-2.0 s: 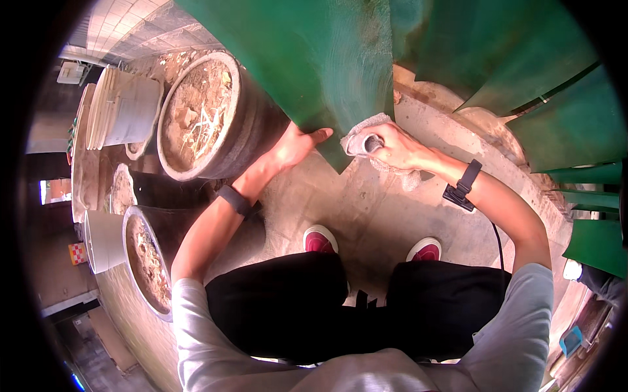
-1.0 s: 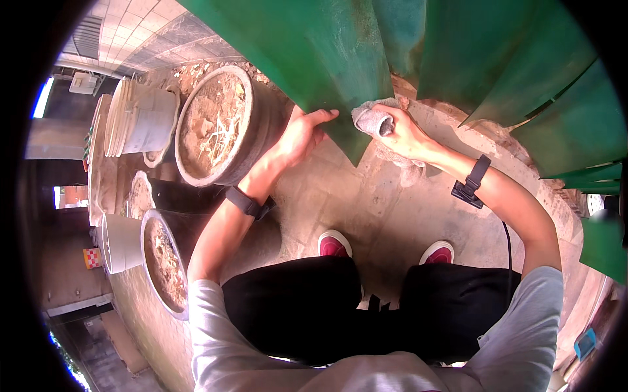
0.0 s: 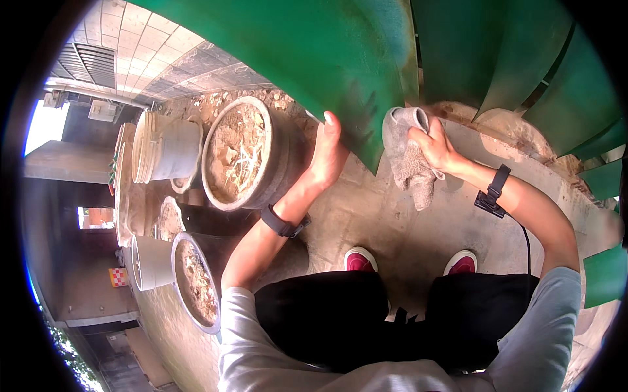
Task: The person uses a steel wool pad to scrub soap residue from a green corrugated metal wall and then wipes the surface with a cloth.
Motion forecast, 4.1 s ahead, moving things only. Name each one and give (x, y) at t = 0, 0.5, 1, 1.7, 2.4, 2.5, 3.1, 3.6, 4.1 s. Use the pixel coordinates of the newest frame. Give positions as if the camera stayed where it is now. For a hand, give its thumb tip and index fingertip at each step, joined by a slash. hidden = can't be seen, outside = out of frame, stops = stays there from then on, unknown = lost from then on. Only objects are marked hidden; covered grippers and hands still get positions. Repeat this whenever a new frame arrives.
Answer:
grey cloth: (409, 152) (368, 107) (383, 118) (382, 127) (416, 169) (413, 139) (309, 64) (410, 160) (364, 85)
green sheet panel: (314, 54) (309, 46) (308, 48) (302, 57) (316, 77) (328, 85) (270, 26) (319, 67) (314, 43)
left hand: (316, 109)/(350, 90) (312, 92)/(372, 85) (310, 85)/(371, 81) (288, 91)/(350, 79) (281, 113)/(354, 91) (303, 108)/(353, 84) (269, 78)/(335, 58) (356, 99)/(363, 89) (339, 85)/(385, 92)
right hand: (408, 132)/(399, 119) (365, 139)/(352, 107) (377, 113)/(371, 89) (377, 107)/(369, 90) (408, 148)/(400, 139) (409, 116)/(406, 105) (323, 82)/(299, 55) (410, 151)/(400, 141) (366, 107)/(354, 82)

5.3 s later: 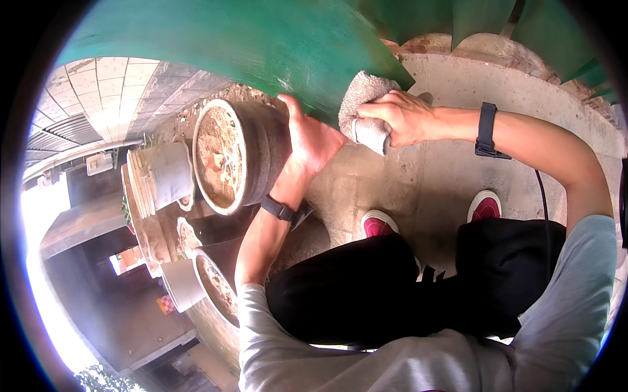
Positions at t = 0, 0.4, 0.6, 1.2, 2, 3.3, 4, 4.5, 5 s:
grey cloth: (364, 110) (398, 54) (350, 57) (357, 86) (401, 108) (380, 91) (288, 61) (387, 83) (391, 92)
green sheet panel: (265, 44) (252, 50) (242, 45) (197, 54) (253, 47) (250, 46) (212, 64) (205, 38) (268, 49)
left hand: (279, 91)/(338, 75) (307, 90)/(338, 83) (313, 89)/(352, 82) (350, 89)/(354, 74) (327, 85)/(360, 73) (362, 120)/(353, 78) (326, 122)/(332, 95) (252, 93)/(319, 71) (266, 81)/(310, 67)
right hand: (381, 134)/(364, 117) (397, 60)/(391, 40) (355, 73)/(335, 46) (349, 71)/(346, 79) (391, 71)/(389, 84) (355, 60)/(352, 64) (304, 83)/(274, 68) (388, 139)/(377, 133) (397, 51)/(394, 56)

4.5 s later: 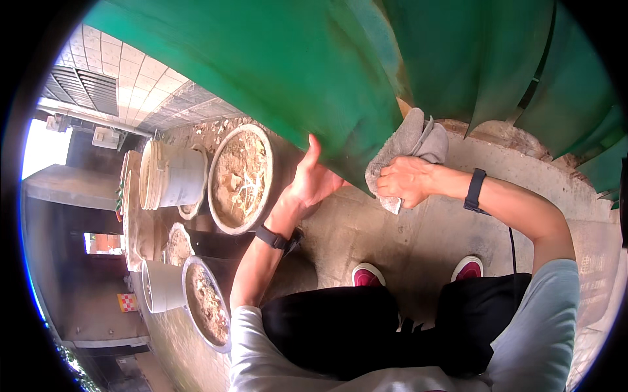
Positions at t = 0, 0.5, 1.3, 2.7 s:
grey cloth: (407, 152) (410, 160) (387, 162) (361, 156)
green sheet panel: (280, 69) (322, 97) (326, 115) hidden
left hand: (307, 133)/(359, 130) (315, 125)/(349, 124) (323, 133)/(367, 131) (325, 179)/(315, 150)
right hand: (398, 200)/(390, 193) (422, 127)/(419, 131) (393, 179)/(379, 167) (387, 130)/(370, 125)

